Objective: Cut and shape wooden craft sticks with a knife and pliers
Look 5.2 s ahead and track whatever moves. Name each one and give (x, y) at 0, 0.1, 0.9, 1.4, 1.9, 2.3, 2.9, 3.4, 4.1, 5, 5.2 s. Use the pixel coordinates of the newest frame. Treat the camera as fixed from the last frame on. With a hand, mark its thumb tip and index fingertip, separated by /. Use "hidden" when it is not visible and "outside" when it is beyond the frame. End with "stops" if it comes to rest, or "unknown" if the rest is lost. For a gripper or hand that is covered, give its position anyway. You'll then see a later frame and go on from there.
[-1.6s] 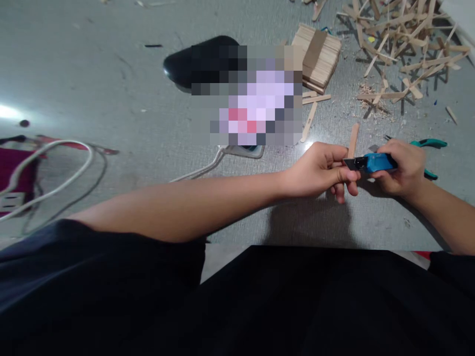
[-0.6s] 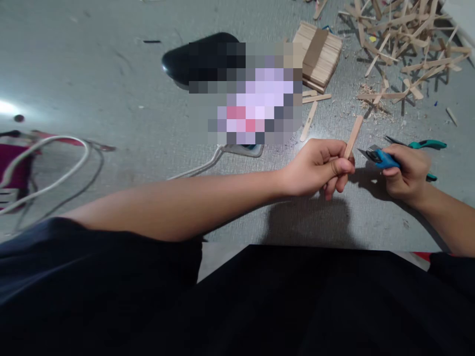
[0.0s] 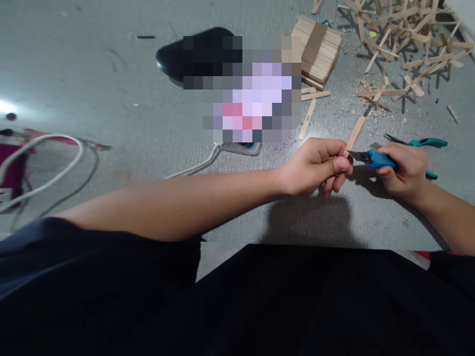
blue utility knife: (379, 158) (379, 158) (378, 159) (378, 159) (378, 159) (375, 166) (373, 169) (372, 171) (373, 168) (369, 172) (368, 171)
wooden craft stick: (348, 149) (348, 149) (348, 149) (347, 149) (345, 150) (349, 161) (349, 167) (348, 171) (345, 166) (341, 176) (341, 174)
left hand: (367, 165)/(343, 173) (367, 165)/(344, 173) (370, 162)/(344, 172) (370, 162)/(344, 172) (363, 162)/(342, 174) (363, 178)/(344, 183) (358, 184)/(346, 188) (368, 184)/(344, 193) (368, 181)/(341, 187) (350, 182)/(337, 195) (347, 178)/(335, 193)
right hand: (373, 174)/(372, 163) (372, 174)/(372, 162) (366, 174)/(376, 160) (369, 174)/(372, 160) (376, 175)/(373, 163) (371, 181)/(372, 168) (369, 182)/(373, 173) (367, 185)/(371, 174) (369, 181)/(371, 168) (366, 185)/(373, 173) (366, 184)/(371, 173)

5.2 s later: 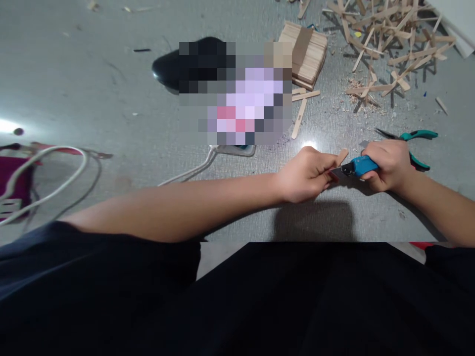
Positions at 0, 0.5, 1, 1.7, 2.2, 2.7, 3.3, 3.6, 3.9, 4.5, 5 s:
blue utility knife: (361, 165) (366, 154) (366, 150) stops
wooden craft stick: (333, 169) (338, 150) (336, 142) (334, 142) (335, 142) (334, 141) (332, 141) (332, 141) stops
left hand: (340, 172)/(329, 188) (356, 160)/(340, 171) (350, 150)/(336, 163) (349, 150)/(334, 164) (349, 152)/(334, 164) (347, 148)/(334, 163) (350, 146)/(334, 162) (347, 149)/(332, 162) (339, 151)/(333, 163) (337, 150)/(331, 169) (349, 151)/(336, 161)
right hand: (359, 177)/(366, 168) (361, 166)/(366, 160) (358, 164)/(365, 154) (359, 164)/(366, 154) (360, 163)/(366, 154) (359, 163)/(366, 155) (358, 162)/(368, 157) stops

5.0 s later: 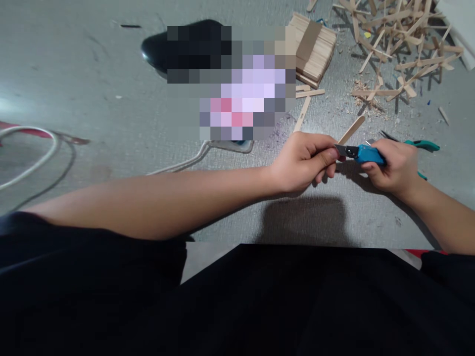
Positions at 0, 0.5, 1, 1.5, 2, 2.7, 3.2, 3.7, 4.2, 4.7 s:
blue utility knife: (367, 154) (366, 159) (368, 154) (369, 151) (370, 155) (366, 164) (366, 160) (370, 153) (367, 157) (366, 165)
wooden craft stick: (339, 145) (339, 152) (340, 144) (339, 141) (338, 144) (338, 156) (339, 155) (339, 149) (336, 148) (337, 161)
left hand: (352, 157)/(338, 165) (358, 164)/(337, 176) (357, 155)/(339, 169) (356, 150)/(338, 167) (356, 153)/(337, 168) (344, 168)/(334, 181) (362, 166)/(338, 180) (361, 161)/(340, 178) (354, 160)/(337, 177) (359, 173)/(336, 186)
right hand: (359, 166)/(370, 161) (359, 173)/(367, 165) (355, 167)/(368, 153) (360, 167)/(364, 154) (362, 169)/(364, 158) (364, 175)/(369, 170) (360, 174)/(362, 162) (359, 168)/(364, 152) (358, 173)/(361, 160) (362, 179)/(367, 171)

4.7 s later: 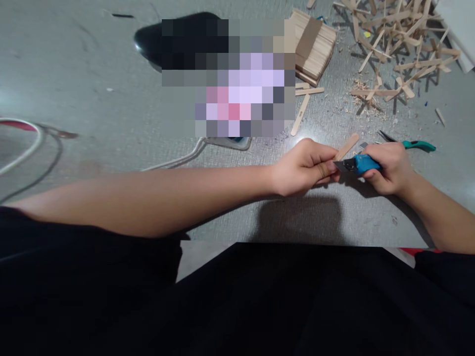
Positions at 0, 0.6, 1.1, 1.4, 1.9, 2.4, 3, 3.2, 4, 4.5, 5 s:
blue utility knife: (364, 164) (364, 159) (371, 157) (385, 163) (382, 164) (380, 166) (376, 168) (384, 160) (377, 167) (373, 167) (365, 167)
wooden craft stick: (336, 159) (342, 154) (351, 149) (329, 129) (323, 133) (323, 133) (325, 149) (327, 150) (353, 158) (347, 154) (346, 153)
left hand: (357, 172)/(334, 184) (359, 168)/(345, 184) (357, 157)/(346, 176) (351, 141)/(328, 166) (364, 158)/(331, 176) (334, 144)/(338, 121) (318, 141)/(319, 148) (318, 142)/(320, 150) (364, 172)/(344, 167) (360, 167)/(339, 169) (357, 172)/(337, 180)
right hand: (360, 178)/(365, 170) (363, 175)/(364, 169) (369, 174)/(366, 167) (384, 179)/(372, 166) (380, 180)/(368, 166) (376, 183)/(368, 166) (370, 184)/(364, 167) (379, 177)/(370, 165) (348, 175)/(356, 183) (357, 181)/(366, 173) (357, 180)/(367, 173)

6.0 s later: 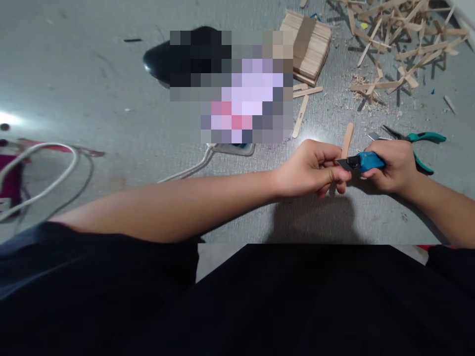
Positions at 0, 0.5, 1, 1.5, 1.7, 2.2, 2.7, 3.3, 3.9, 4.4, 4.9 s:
blue utility knife: (369, 161) (369, 156) (377, 153) (372, 156) (371, 156) (371, 161) (370, 161) (370, 154) (370, 153) (369, 159) (365, 158)
wooden craft stick: (343, 158) (343, 149) (340, 148) (341, 148) (341, 148) (337, 158) (339, 159) (338, 139) (338, 144) (338, 155) (336, 153)
left hand: (373, 184)/(342, 180) (375, 174)/(343, 171) (371, 169)/(338, 170) (361, 164)/(338, 169) (361, 164)/(338, 170) (360, 174)/(333, 181) (346, 173)/(335, 181) (360, 153)/(331, 162) (357, 156)/(334, 168) (350, 171)/(329, 178) (342, 167)/(334, 176)
right hand: (357, 178)/(368, 169) (355, 173)/(366, 160) (368, 172)/(375, 165) (364, 172)/(376, 167) (365, 172)/(375, 167) (363, 177)/(373, 170) (363, 176)/(375, 170) (370, 162)/(385, 167) (365, 164)/(380, 167) (362, 171)/(377, 171) (357, 170)/(376, 169)

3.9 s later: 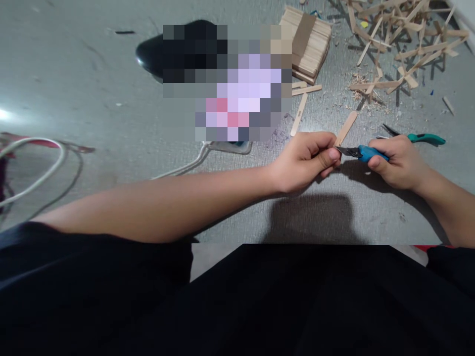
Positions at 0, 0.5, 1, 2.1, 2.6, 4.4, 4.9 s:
wooden craft stick: (337, 143) (337, 154) (335, 152) (342, 146) (339, 155) (331, 151) (331, 150)
left hand: (356, 156)/(332, 167) (348, 171)/(328, 178) (340, 167)/(332, 175) (367, 165)/(339, 172) (344, 173)/(337, 178) (353, 158)/(334, 166) (352, 160)/(333, 165)
right hand: (364, 164)/(379, 167) (361, 171)/(376, 171) (356, 170)/(375, 169) (361, 171)/(375, 166) (356, 175)/(374, 167) unknown

